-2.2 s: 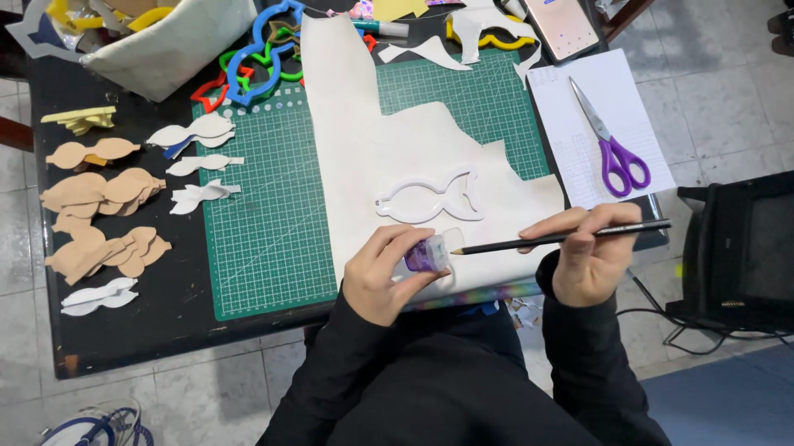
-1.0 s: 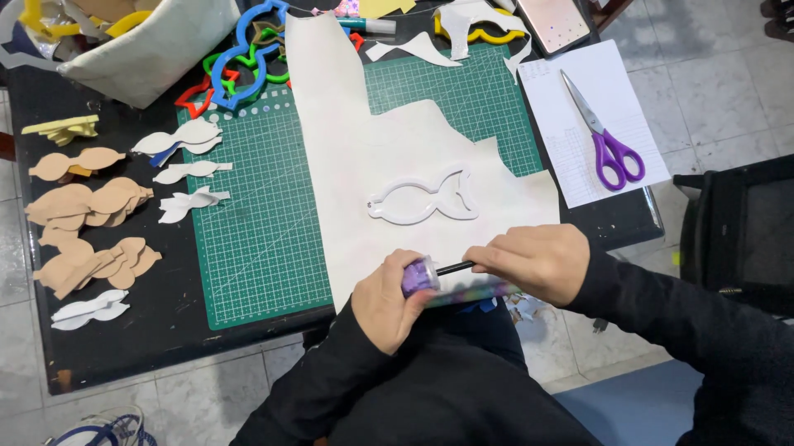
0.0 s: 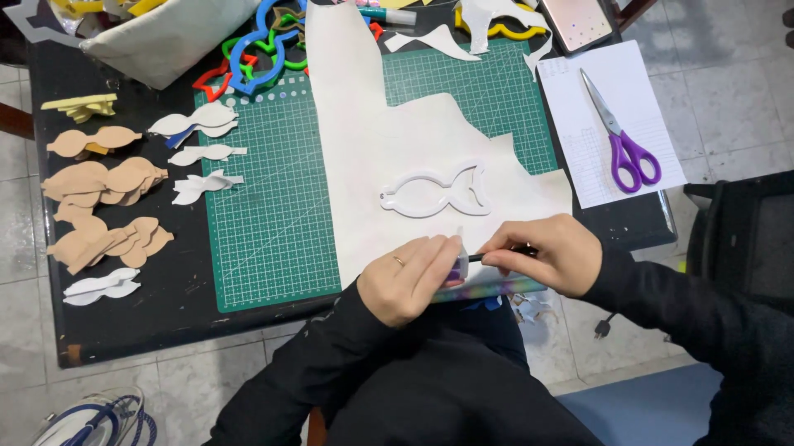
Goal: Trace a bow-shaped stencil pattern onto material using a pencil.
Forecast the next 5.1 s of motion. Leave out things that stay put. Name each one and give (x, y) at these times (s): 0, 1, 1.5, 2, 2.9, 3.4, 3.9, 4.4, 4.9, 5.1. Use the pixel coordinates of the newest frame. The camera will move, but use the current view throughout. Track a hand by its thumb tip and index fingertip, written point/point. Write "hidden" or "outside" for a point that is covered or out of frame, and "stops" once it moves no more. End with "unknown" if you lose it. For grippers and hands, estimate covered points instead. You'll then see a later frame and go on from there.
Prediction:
black pencil: (524, 250) (516, 240) (550, 242) (516, 241) (494, 213) (507, 268) (546, 249) (552, 228) (514, 196) (507, 195)
purple pencil sharpener with clear lid: (454, 264) (462, 255) (444, 258) (451, 260) (410, 254) (427, 275) (286, 150) (254, 92) (260, 95) (260, 95)
left hand: (464, 273)/(463, 241) (463, 259)/(474, 233) (449, 255)/(460, 248) (452, 261)/(464, 239) (438, 267)/(412, 227) (443, 287)/(425, 255) (301, 161)/(280, 137) (267, 105)/(246, 91) (368, 229)/(359, 190) (397, 280)/(394, 241)
right hand: (485, 255)/(487, 257) (481, 244)/(471, 246) (503, 255)/(490, 247) (481, 246)/(483, 248) (491, 222)/(482, 242) (457, 249)/(457, 243) (509, 236)/(506, 237) (518, 217)/(516, 215) (486, 230)/(480, 168) (483, 225)/(473, 166)

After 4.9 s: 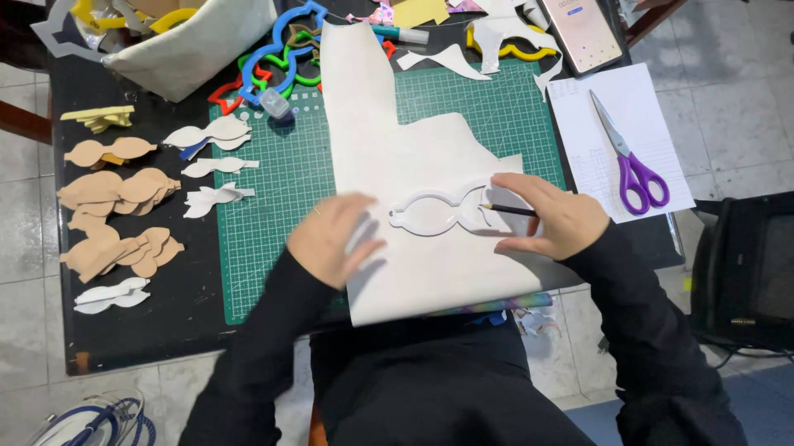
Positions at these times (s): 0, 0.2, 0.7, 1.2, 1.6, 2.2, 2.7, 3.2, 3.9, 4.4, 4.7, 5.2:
black pencil: (527, 212) (520, 210) (473, 258) (481, 163) (475, 161) (470, 164) (467, 165) stops
white bow-shaped stencil: (447, 212) (448, 213) (429, 200) (413, 190) (397, 171) (393, 173) stops
left hand: (381, 240)/(374, 202) (409, 291)/(407, 252) (415, 301)/(394, 242) (403, 233)/(366, 168) (368, 201)/(345, 136) (364, 205)/(346, 147) (358, 208)/(344, 151) stops
right hand: (498, 244)/(495, 183) (495, 238)/(487, 180) (446, 289)/(442, 228) (458, 191)/(451, 151) (449, 177)/(447, 151) (443, 176)/(440, 155) stops

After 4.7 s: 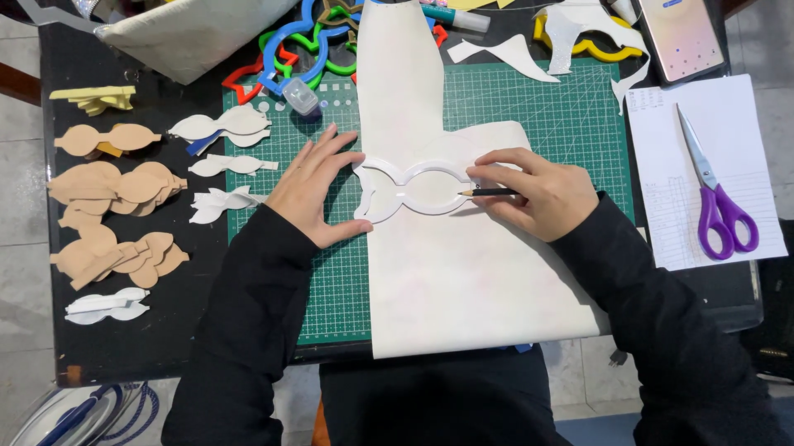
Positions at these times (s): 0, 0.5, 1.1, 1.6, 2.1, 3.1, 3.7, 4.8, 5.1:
black pencil: (506, 192) (509, 190) (508, 187) (510, 187) (508, 187) (538, 147) (582, 154) (451, 183) (449, 184)
right hand: (481, 198)/(475, 173) (481, 195)/(476, 171) (482, 192)/(477, 168) (483, 194)/(477, 169) (483, 193)/(475, 169) (560, 154)/(553, 124) (548, 147)/(555, 129) (383, 184)/(403, 181) (378, 185)/(398, 181)

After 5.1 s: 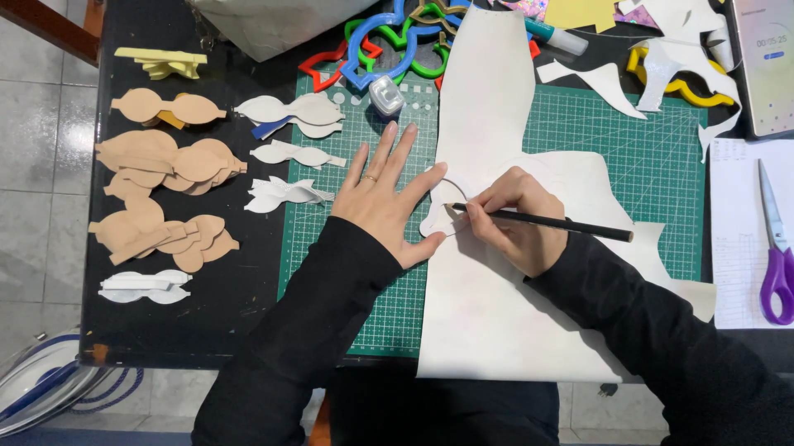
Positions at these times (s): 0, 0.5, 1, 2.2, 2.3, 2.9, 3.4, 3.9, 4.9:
black pencil: (540, 221) (538, 219) (527, 217) (539, 173) (538, 173) (512, 213) (509, 253) (519, 270) (557, 168)
right hand: (461, 208)/(483, 208) (461, 208)/(482, 210) (452, 220)/(473, 218) (467, 183)/(492, 180) (464, 182)/(489, 179) (448, 194)/(466, 194) (470, 225)/(478, 223) (480, 236)/(485, 235) (480, 193)/(503, 173)

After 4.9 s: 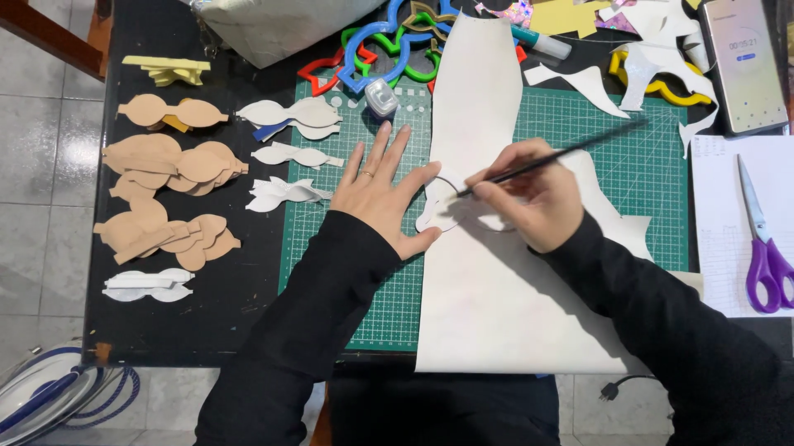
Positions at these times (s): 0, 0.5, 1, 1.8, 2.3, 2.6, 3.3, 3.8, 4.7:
black pencil: (546, 160) (502, 164) (494, 158) (517, 134) (524, 131) (531, 132) (552, 209) (547, 206) (574, 179)
left hand: (440, 231)/(435, 168) (438, 230)/(435, 165) (439, 231)/(436, 165) (440, 231)/(436, 166) (438, 230)/(435, 165) (438, 230)/(435, 165) (437, 231)/(433, 166) (484, 223)/(481, 165) (487, 227)/(485, 177)
right hand: (473, 186)/(495, 166) (443, 199)/(461, 186) (440, 199)/(460, 183) (469, 173)/(488, 158) (473, 168)/(492, 158) (480, 169)/(499, 157) (498, 220)/(504, 174) (494, 222)/(503, 176) (504, 191)/(531, 182)

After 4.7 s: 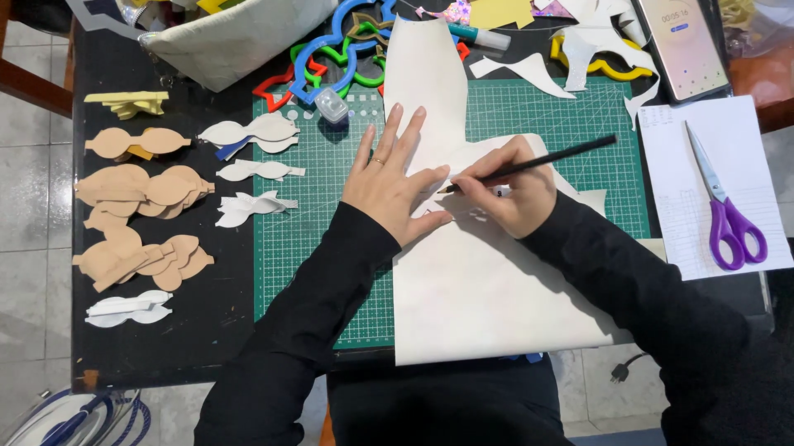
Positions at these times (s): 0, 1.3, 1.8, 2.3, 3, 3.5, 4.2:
black pencil: (526, 165) (545, 207) (538, 192) (519, 168) (519, 159) (523, 114) (575, 183)
right hand: (461, 183)/(486, 172) (488, 190)/(499, 194) (500, 193)/(511, 191) (453, 185)/(474, 177) (455, 189)/(475, 177) (487, 166)/(500, 151) (528, 172)/(527, 155)

